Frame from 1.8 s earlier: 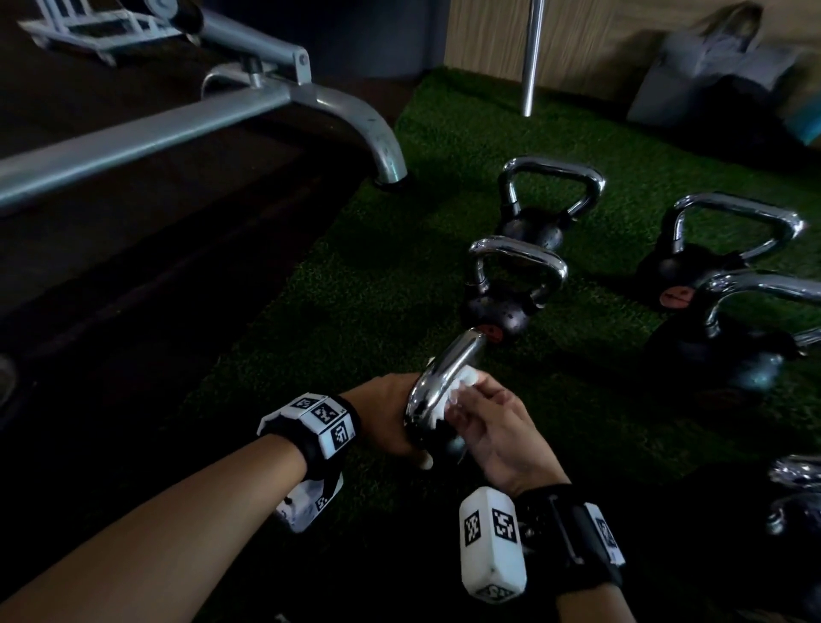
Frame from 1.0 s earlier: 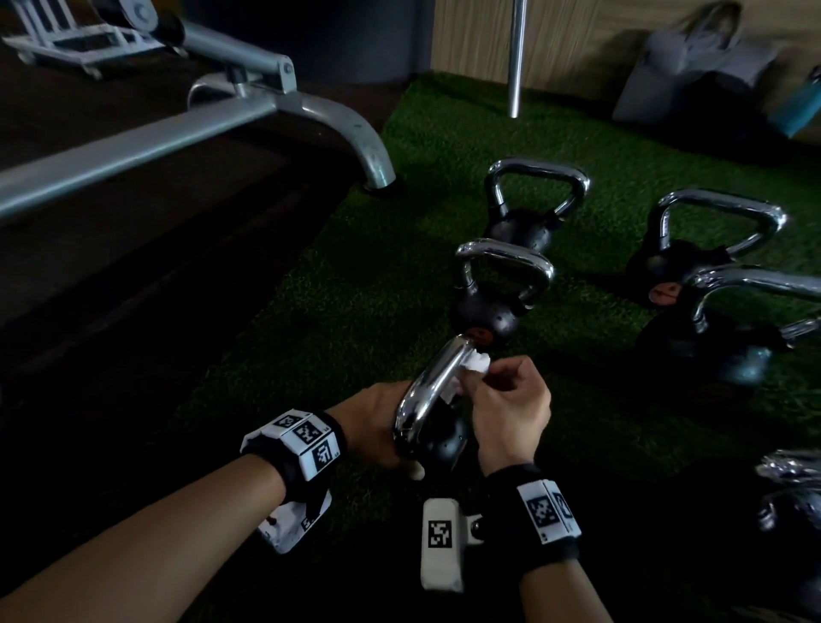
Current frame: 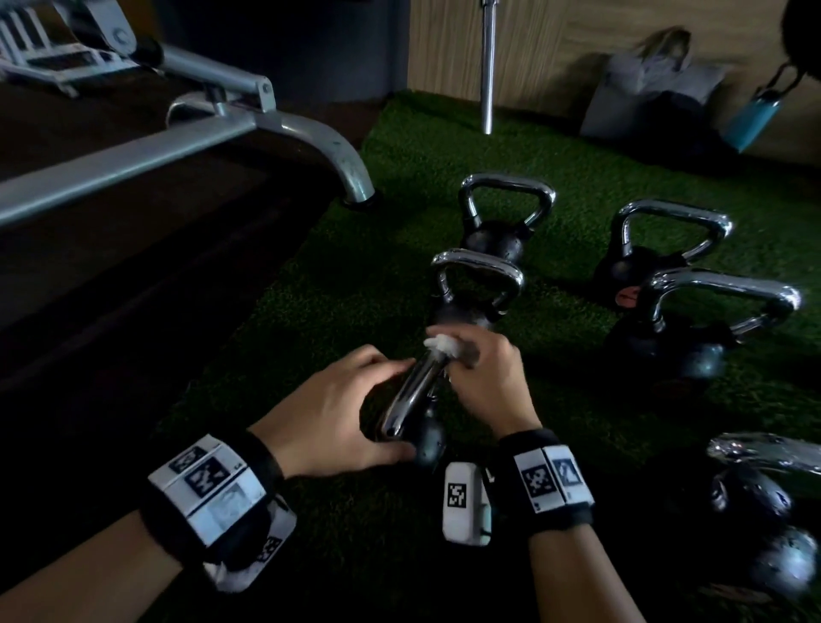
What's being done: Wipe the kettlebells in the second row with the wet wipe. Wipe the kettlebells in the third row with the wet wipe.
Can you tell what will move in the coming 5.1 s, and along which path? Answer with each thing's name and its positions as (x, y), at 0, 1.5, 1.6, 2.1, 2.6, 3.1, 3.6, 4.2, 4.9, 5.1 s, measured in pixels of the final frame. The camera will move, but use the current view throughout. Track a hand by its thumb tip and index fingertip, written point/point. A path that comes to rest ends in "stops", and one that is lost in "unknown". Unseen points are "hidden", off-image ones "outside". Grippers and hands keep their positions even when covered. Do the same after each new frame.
white wet wipe: (443, 346) (501, 257) (496, 245) (478, 244) (495, 247) (510, 265) (521, 295) (505, 320) (477, 221) (471, 236)
black kettlebell with chrome handle: (416, 414) (421, 437) stops
left hand: (421, 459)/(424, 356) (432, 325)/(426, 294) (437, 321)/(431, 293) (461, 326)/(450, 303) (465, 328)/(454, 309) (465, 326)/(456, 305) (464, 326)/(459, 300) (416, 296)/(438, 276) (471, 210)/(482, 213) (465, 236)/(471, 219)
right hand: (449, 362)/(429, 332) (484, 251)/(489, 246) (480, 229)/(483, 234) (483, 248)/(472, 235) (494, 255)/(484, 260) (519, 267)/(507, 262) (529, 290)/(527, 281) (507, 318)/(507, 309) (481, 232)/(499, 220) (512, 308)/(526, 287)

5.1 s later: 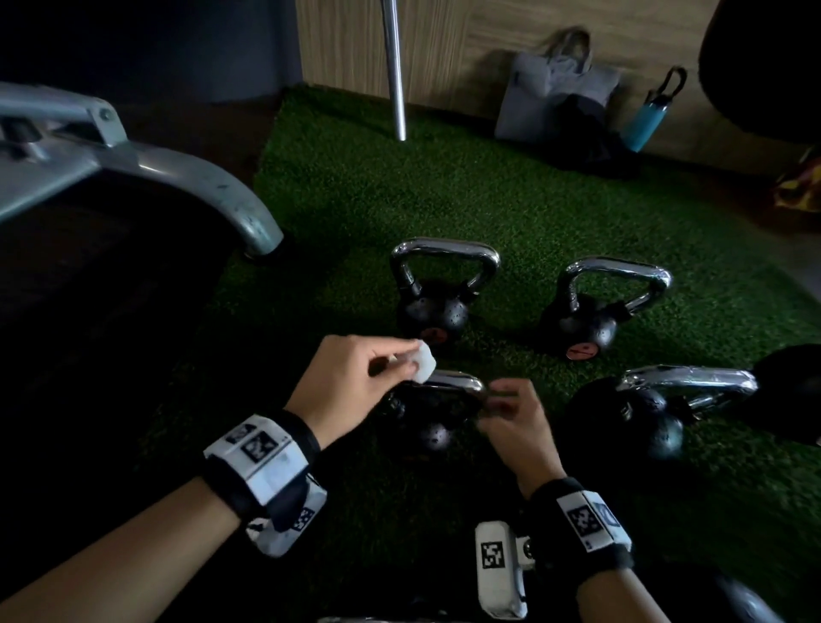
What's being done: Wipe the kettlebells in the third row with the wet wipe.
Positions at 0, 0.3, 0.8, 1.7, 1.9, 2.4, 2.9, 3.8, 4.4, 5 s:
white wet wipe: (421, 362) (420, 372) (370, 389) (382, 397) (405, 377) (419, 381) (433, 351) (420, 432) (415, 442) (423, 363)
left hand: (414, 365)/(418, 338) (415, 390)/(431, 373) (371, 387)/(386, 382) (390, 390)/(386, 404) (412, 368)/(402, 380) (422, 377)/(418, 371) (433, 356)/(438, 340) (419, 444)/(422, 426) (407, 454)/(416, 446) (418, 358)/(423, 364)
right hand: (475, 421)/(487, 391) (431, 425)/(442, 401) (438, 419)/(446, 408) (451, 460)/(462, 438) (460, 471)/(456, 447) (423, 427)/(426, 400) (423, 430)/(425, 407) (426, 432)/(429, 409) (431, 431)/(435, 406) (423, 380)/(429, 344)

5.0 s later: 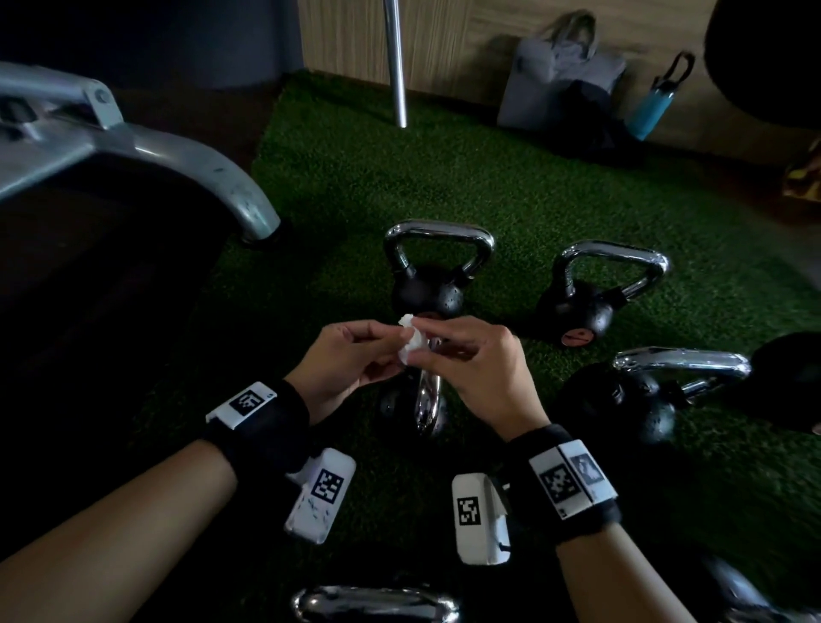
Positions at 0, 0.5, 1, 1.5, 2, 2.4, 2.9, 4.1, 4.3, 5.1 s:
white wet wipe: (410, 340) (462, 347) (443, 362) (437, 329) (424, 358) (414, 384) (416, 403) (434, 369) (438, 359) (433, 337)
black kettlebell with chrome handle: (418, 401) (423, 396) (418, 394) (417, 389) (414, 385) (409, 382) (407, 381) (414, 396) stops
left hand: (407, 335)/(411, 342) (418, 469)/(406, 358) (426, 448)/(415, 353) (426, 442)/(412, 358) (424, 439)/(424, 357) (422, 437)/(421, 376) (419, 439)/(418, 394) (417, 446)/(427, 367) (418, 447)/(429, 361) (420, 448)/(422, 370)
right hand: (411, 357)/(417, 321) (454, 354)/(470, 331) (432, 365)/(436, 352) (439, 334)/(440, 321) (422, 368)/(423, 350) (408, 399)/(421, 385) (411, 410)/(412, 394) (423, 380)/(428, 371) (422, 374)/(434, 365) (430, 355)/(434, 361)

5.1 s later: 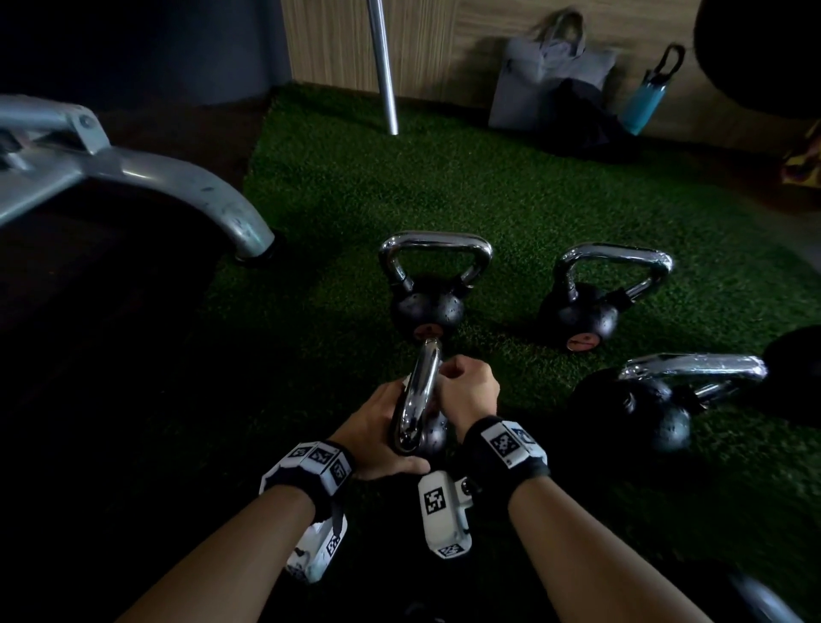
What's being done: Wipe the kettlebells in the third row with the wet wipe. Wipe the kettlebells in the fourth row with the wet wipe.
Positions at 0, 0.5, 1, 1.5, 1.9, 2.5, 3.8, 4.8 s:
white wet wipe: (433, 354) (430, 340) (478, 372) (489, 383) (496, 294) (467, 231) (470, 232) (486, 272)
left hand: (426, 469)/(424, 386) (392, 432)/(416, 372) (411, 420)/(429, 371) (406, 384)/(404, 364) (384, 322)/(375, 300) (433, 293)/(417, 278) (430, 291)/(418, 288) (427, 287)/(416, 279)
right hand: (432, 371)/(436, 377) (452, 353)/(418, 339) (471, 386)/(460, 378) (478, 405)/(473, 381) (496, 266)/(484, 289) (476, 240)/(472, 221) (481, 236)/(473, 220) (478, 282)/(478, 265)

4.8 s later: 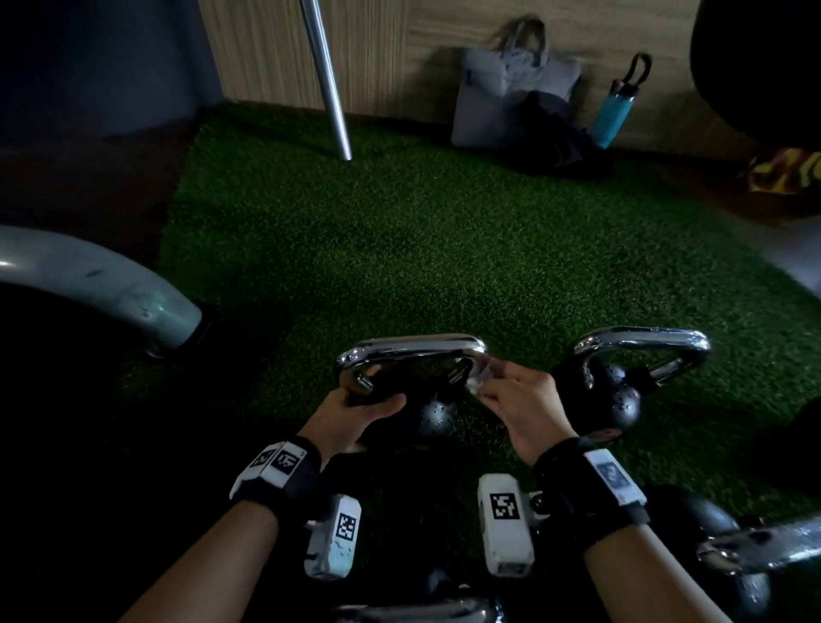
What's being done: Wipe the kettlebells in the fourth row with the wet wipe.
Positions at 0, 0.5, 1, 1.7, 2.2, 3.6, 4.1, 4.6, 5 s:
white wet wipe: (482, 372) (478, 373) (401, 362) (393, 340) (335, 376) (401, 344) (404, 328) (413, 317) (410, 357)
black kettlebell with chrome handle: (413, 389) (430, 403) (430, 403) (417, 384) stops
left hand: (405, 398)/(389, 380) (400, 362)/(410, 370) (408, 337)/(423, 344) (378, 353)/(399, 332) (330, 370)/(350, 365) (404, 351)/(404, 354) (409, 319)/(408, 318) (413, 317)/(413, 304) (411, 353)/(406, 342)
right hand: (473, 386)/(471, 363) (495, 391)/(480, 361) (437, 347)/(473, 337) (432, 390)/(445, 374) (427, 396)/(436, 381) (408, 403)/(413, 375) (416, 400)/(417, 372) (416, 403)/(426, 371) (415, 408)/(427, 376)

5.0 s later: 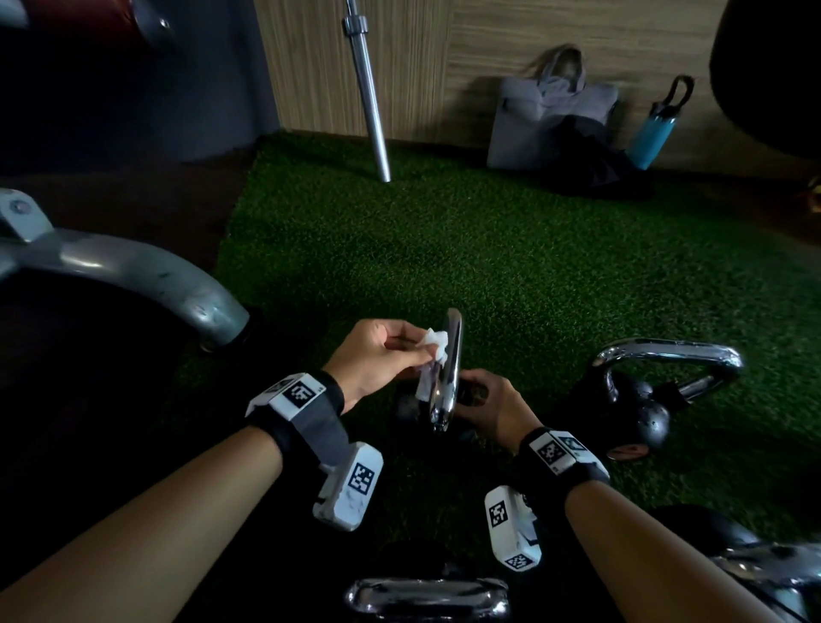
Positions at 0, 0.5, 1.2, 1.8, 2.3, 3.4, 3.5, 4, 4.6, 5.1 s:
white wet wipe: (432, 357) (420, 412) (392, 399) (438, 357) (477, 359) (455, 308) (454, 308) (437, 347) (433, 414) (439, 418)
left hand: (433, 353)/(429, 344) (418, 422)/(415, 404) (388, 388)/(384, 382) (418, 333)/(437, 339) (471, 449)/(432, 369) (451, 429)/(430, 369) (450, 426)/(432, 369) (453, 426)/(433, 369) (444, 430)/(432, 398) (446, 436)/(434, 369)
right hand: (436, 408)/(450, 381) (437, 406)/(450, 378) (477, 377)/(474, 358) (451, 363)/(452, 326) (476, 363)/(482, 346) (461, 322)/(458, 305) (463, 322)/(457, 303) (445, 353)/(443, 337) (438, 411)/(434, 398) (438, 404)/(422, 399)

